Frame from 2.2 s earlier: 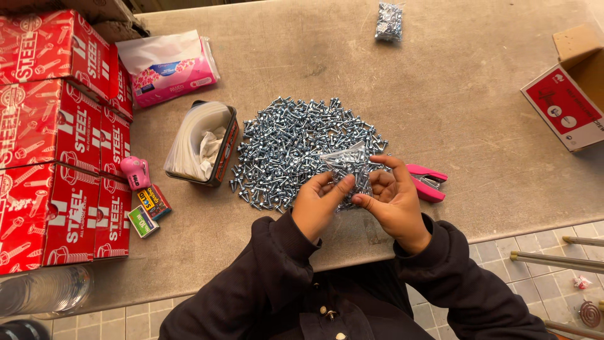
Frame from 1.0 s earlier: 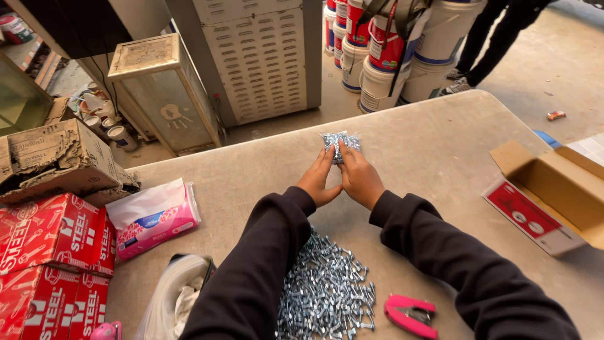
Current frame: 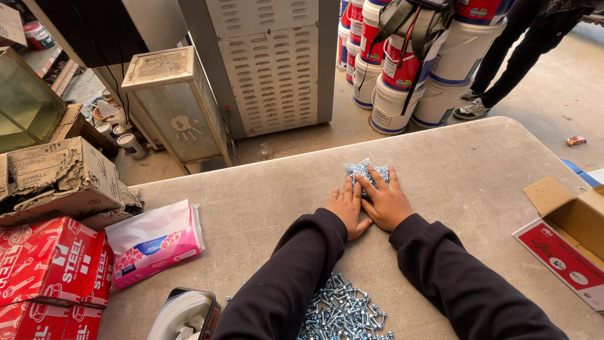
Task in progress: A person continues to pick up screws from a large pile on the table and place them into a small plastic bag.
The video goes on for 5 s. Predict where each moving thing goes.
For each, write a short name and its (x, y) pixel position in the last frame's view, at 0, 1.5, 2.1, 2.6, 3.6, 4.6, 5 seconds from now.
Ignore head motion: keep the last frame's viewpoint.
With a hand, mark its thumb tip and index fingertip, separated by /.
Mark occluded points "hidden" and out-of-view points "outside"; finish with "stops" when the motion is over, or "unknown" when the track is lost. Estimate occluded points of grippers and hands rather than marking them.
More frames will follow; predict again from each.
small clear zip bag: hidden hidden outside outside outside (294, 322) (285, 339)
left hand: (373, 223)/(360, 183) (157, 336)/(148, 332) outside outside outside/(236, 339) outside outside
right hand: (359, 199)/(355, 174) (164, 312)/(151, 304) outside (307, 297)/outside (330, 321)/(321, 302) outside outside

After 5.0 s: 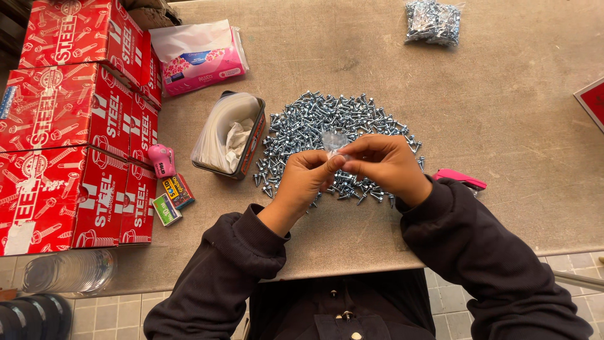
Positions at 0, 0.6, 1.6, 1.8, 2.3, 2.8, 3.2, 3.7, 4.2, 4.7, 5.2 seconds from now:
small clear zip bag: (335, 146) (349, 151) (335, 136) (341, 137) (338, 143) (342, 172) (316, 149) (322, 154) (326, 159) (321, 156) (311, 143)
left hand: (346, 157)/(335, 171) (338, 156)/(346, 160) (329, 146)/(325, 132) (336, 149)/(331, 136) (314, 129)/(322, 142) (346, 187)/(345, 148) (337, 159)/(310, 135) (340, 164)/(325, 136) (345, 167)/(325, 143) (339, 165)/(319, 141) (331, 151)/(300, 131)
right hand: (342, 167)/(343, 154) (362, 145)/(369, 128) (349, 148)/(350, 132) (345, 152)/(343, 149) (356, 163)/(355, 128) (355, 177)/(348, 167) (358, 178)/(342, 165) (360, 146)/(359, 133) (324, 149)/(324, 133) (349, 129)/(345, 119) (342, 182)/(340, 157)

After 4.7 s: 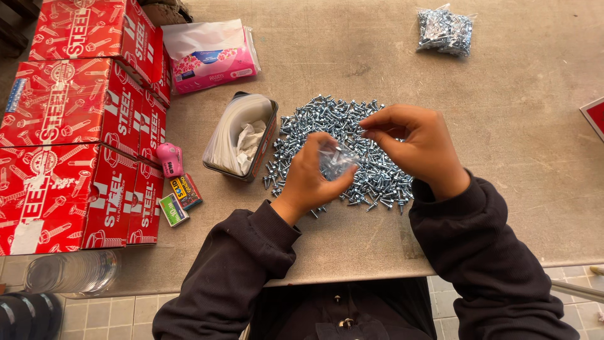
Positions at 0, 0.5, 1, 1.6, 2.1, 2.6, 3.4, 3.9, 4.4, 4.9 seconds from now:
small clear zip bag: (336, 160) (326, 147) (335, 147) (350, 159) (348, 161) (349, 163) (342, 160) (351, 156) (346, 163) (339, 141)
left hand: (353, 169)/(335, 145) (346, 155)/(316, 133) (346, 155)/(331, 141) (360, 167)/(344, 125) (362, 169)/(342, 125) (366, 170)/(341, 123) (357, 163)/(350, 138) (341, 154)/(338, 155) (339, 162)/(345, 163) (335, 154)/(340, 154)
right hand: (366, 134)/(362, 123) (353, 186)/(351, 160) (366, 158)/(364, 152) (369, 153)/(364, 142) (366, 151)/(364, 142) (362, 150)/(359, 140) (356, 156)/(353, 152) (366, 149)/(369, 151) (373, 164)/(366, 169) (370, 135)/(364, 115)

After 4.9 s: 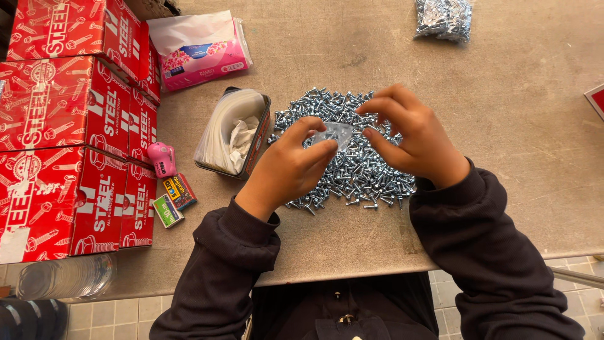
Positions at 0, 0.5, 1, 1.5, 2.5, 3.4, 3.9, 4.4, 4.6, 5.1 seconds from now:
small clear zip bag: (333, 137) (342, 146) (335, 140) (341, 155) (336, 144) stops
left hand: (329, 151)/(334, 150) (332, 158)/(341, 157) (328, 155)/(336, 154) (338, 165)/(347, 166) (332, 160)/(340, 157) stops
right hand: (364, 130)/(358, 109) (368, 140)/(362, 130) (366, 149)/(364, 145) (346, 144)/(348, 134) (371, 146)/(369, 138) (361, 165)/(360, 159) (355, 141)/(357, 131) (363, 173)/(355, 154) (366, 156)/(360, 150) (370, 145)/(366, 136)

